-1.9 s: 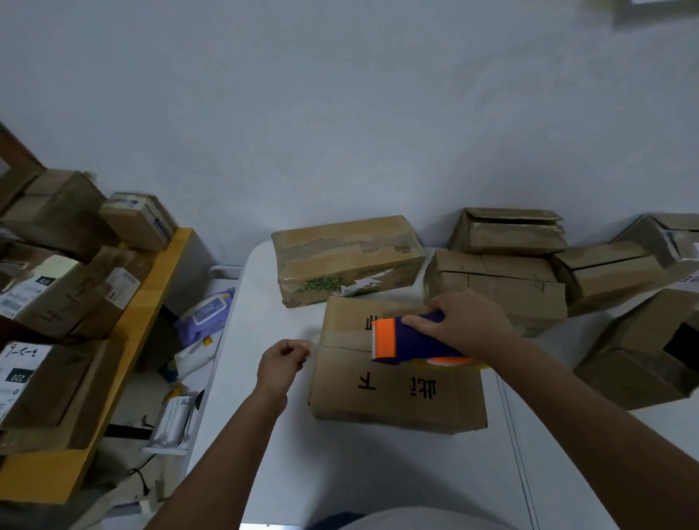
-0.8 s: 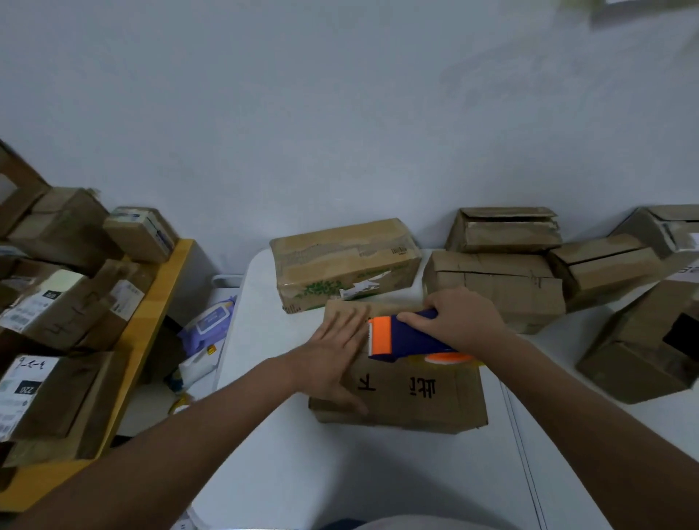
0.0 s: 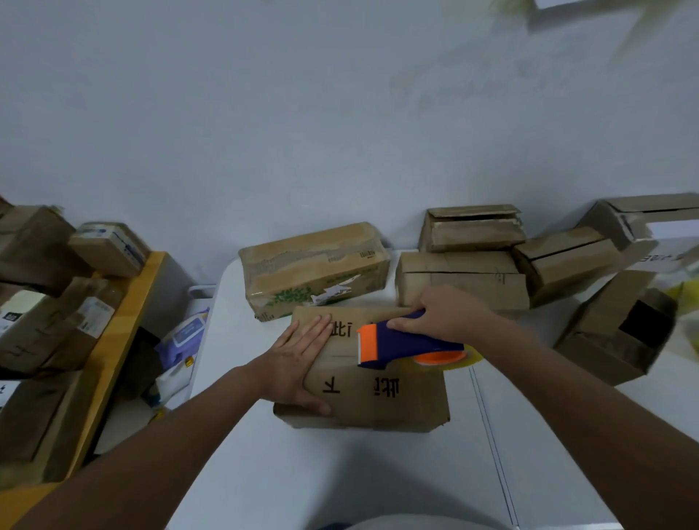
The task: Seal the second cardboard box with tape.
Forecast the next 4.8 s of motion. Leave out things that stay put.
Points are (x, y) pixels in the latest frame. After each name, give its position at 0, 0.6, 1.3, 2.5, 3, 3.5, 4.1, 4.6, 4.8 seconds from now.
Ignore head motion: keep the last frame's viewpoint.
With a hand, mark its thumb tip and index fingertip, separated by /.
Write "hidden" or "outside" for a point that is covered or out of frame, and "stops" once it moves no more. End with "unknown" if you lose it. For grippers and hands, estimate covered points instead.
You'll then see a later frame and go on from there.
blue and orange tape dispenser: (413, 344) (459, 349) (472, 351) (484, 394) (524, 405) (471, 398) (495, 375) (491, 384) (491, 384)
cardboard box with black Chinese characters: (364, 369) (379, 369) (372, 365) (348, 364) (352, 364) (346, 365) (353, 359) (354, 346) (354, 352)
left hand: (332, 408)/(331, 319) (380, 403)/(362, 329) (421, 400)/(390, 324) (432, 362)/(412, 321) (434, 362)/(413, 319) (428, 380)/(413, 321) (424, 408)/(431, 345) (379, 436)/(383, 362) (363, 439)/(379, 370)
right hand: (385, 321)/(419, 327) (429, 322)/(462, 330) (442, 327)/(475, 330) (473, 371)/(481, 382) (509, 380)/(520, 392) (458, 379)/(479, 386) (488, 394)/(486, 374) (403, 431)/(384, 428) (429, 415)/(426, 410)

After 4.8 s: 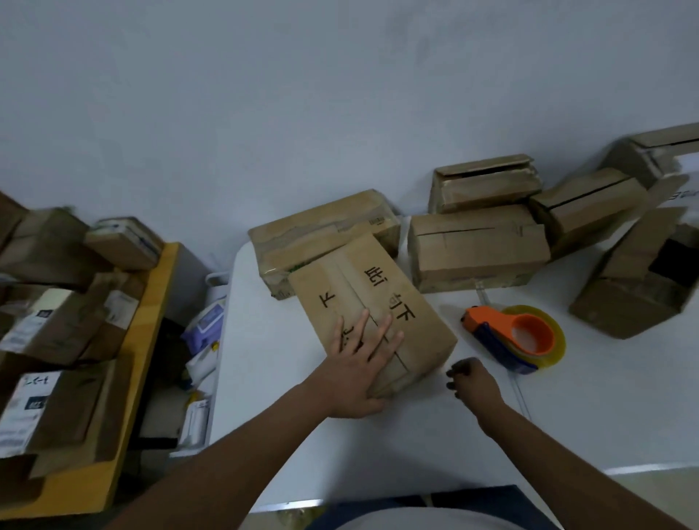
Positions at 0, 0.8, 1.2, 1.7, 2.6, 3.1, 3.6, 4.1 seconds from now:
blue and orange tape dispenser: (512, 337) (514, 329) (502, 313) (496, 332) (495, 326) (487, 333) (524, 339) (521, 342)
cardboard box with black Chinese characters: (372, 317) (379, 302) stops
left hand: (389, 398)/(398, 331) (396, 367)/(388, 312) (400, 362)/(390, 308) (405, 301)/(421, 316) (423, 301)/(429, 308) (400, 311)/(406, 312) (330, 342)/(334, 344) (325, 348)/(327, 349)
right hand: (453, 373)/(449, 369) (507, 345)/(510, 342) (518, 318)/(511, 318) (492, 300)/(488, 317) (481, 299)/(480, 301) (469, 308)/(475, 303) (492, 311)/(501, 312) (493, 311)/(495, 308)

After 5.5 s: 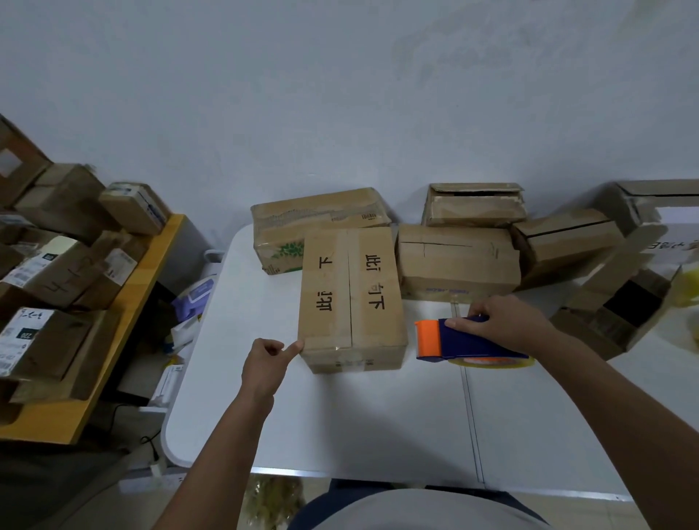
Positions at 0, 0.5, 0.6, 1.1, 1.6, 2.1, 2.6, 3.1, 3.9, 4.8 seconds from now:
blue and orange tape dispenser: (472, 341) (470, 344) (468, 345) (469, 346) (473, 348) (469, 352) (492, 358) (452, 347) (472, 338) (472, 338)
left hand: (301, 339)/(284, 346) (303, 338)/(287, 348) (302, 337)/(288, 349) (349, 366)/(359, 334) (373, 346)/(384, 329) (409, 334)/(414, 302) (412, 335)/(415, 304) (413, 335)/(415, 303) (408, 330)/(415, 303) (403, 349)/(412, 311)
right hand: (450, 320)/(463, 322) (445, 322)/(462, 325) (443, 324)/(462, 327) (446, 323)/(462, 328) (451, 324)/(465, 331) (454, 327)/(470, 335) (480, 330)/(498, 342) (457, 330)/(474, 333) (436, 336)/(432, 324) (436, 343)/(435, 351)

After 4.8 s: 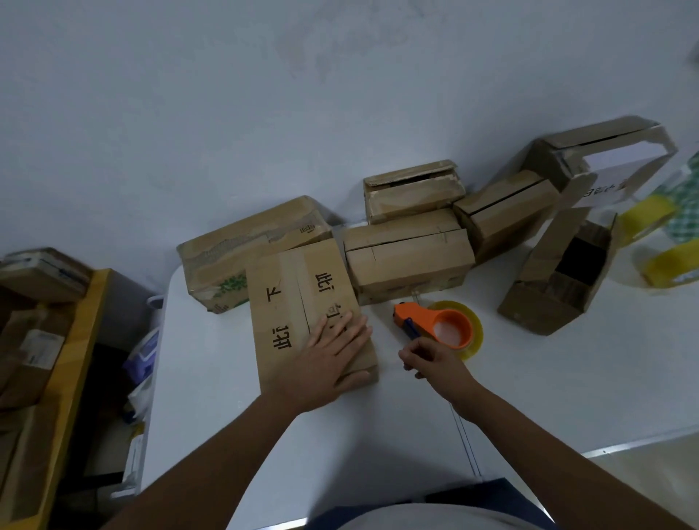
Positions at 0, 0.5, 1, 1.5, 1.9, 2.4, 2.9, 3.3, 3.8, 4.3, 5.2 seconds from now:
cardboard box with black Chinese characters: (309, 316) (309, 316) (309, 316) (309, 316) (309, 316) (309, 316) (309, 316) (309, 316) (309, 316) (309, 316) (276, 342)
left hand: (368, 371)/(370, 325) (376, 375)/(370, 328) (361, 374)/(357, 328) (360, 376)/(357, 327) (361, 375)/(357, 327) (324, 321)/(331, 300) (228, 393)/(259, 400) (240, 398)/(254, 403) (257, 381)/(264, 395) (272, 398)/(255, 407) (296, 340)/(275, 307)
right hand: (401, 353)/(403, 361) (403, 345)/(403, 357) (379, 334)/(382, 343) (383, 356)/(377, 344) (370, 368)/(369, 341) (356, 381)/(359, 333) (287, 403)/(277, 360) (277, 398)/(274, 360) (278, 396)/(270, 358) (281, 398)/(270, 358) (315, 344)/(320, 323)

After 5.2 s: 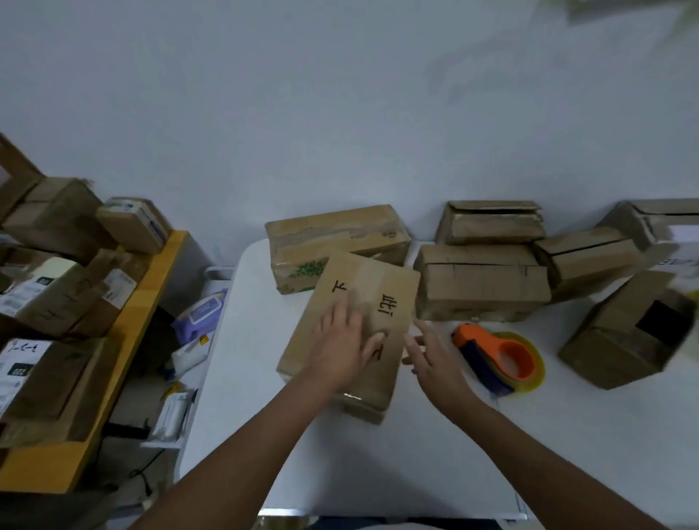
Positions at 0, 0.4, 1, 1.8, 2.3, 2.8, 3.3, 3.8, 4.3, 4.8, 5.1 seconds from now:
blue and orange tape dispenser: (498, 358) (498, 358) (498, 358) (499, 354) (501, 339) (470, 365) (470, 371) (499, 369) (527, 365) stops
cardboard box with black Chinese characters: (352, 331) (347, 335) (372, 331) (382, 321) (383, 315) stops
left hand: (383, 331)/(363, 296) (325, 371)/(373, 348) (369, 397)/(374, 336) (396, 383)/(392, 330) (411, 348)/(399, 322) (423, 329)/(424, 332) (410, 336)/(421, 338) (314, 331)/(319, 330) (322, 364)/(317, 370) (339, 359)/(320, 366) (339, 358)/(319, 364)
right hand: (403, 339)/(404, 321) (435, 331)/(442, 315) (437, 357)/(426, 357) (493, 370)/(499, 371) (516, 321)/(514, 330) (479, 344)/(487, 347) (476, 344)/(475, 346) (486, 345)/(499, 347) (510, 340)/(520, 349) stops

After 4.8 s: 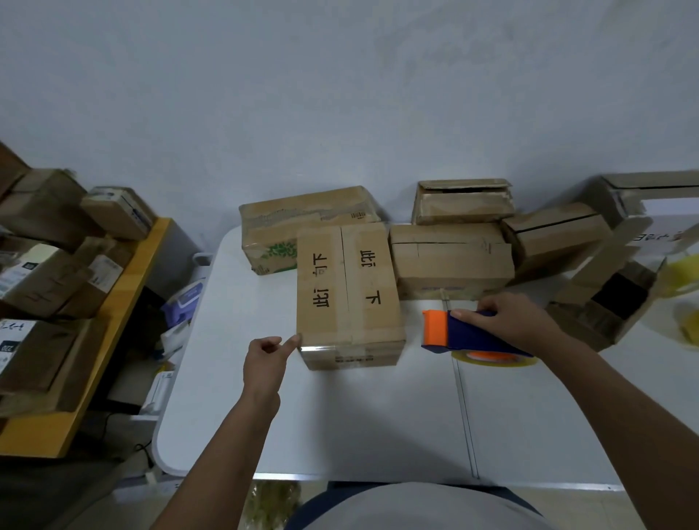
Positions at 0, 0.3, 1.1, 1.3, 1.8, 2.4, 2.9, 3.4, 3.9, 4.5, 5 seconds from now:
left hand: (296, 333)/(281, 341) (296, 333)/(281, 339) (295, 335)/(281, 342) (294, 335)/(268, 338) (340, 352)/(347, 337) (407, 326)/(410, 308) (407, 332)/(412, 301) stops
right hand: (456, 313)/(474, 322) (453, 314)/(470, 320) (448, 315)/(470, 327) (448, 316)/(469, 327) (451, 318)/(469, 329) (455, 320)/(472, 328) (469, 321)/(481, 328) (465, 326)/(479, 328) (467, 317)/(486, 325) (424, 345)/(413, 316) (430, 332)/(428, 328)

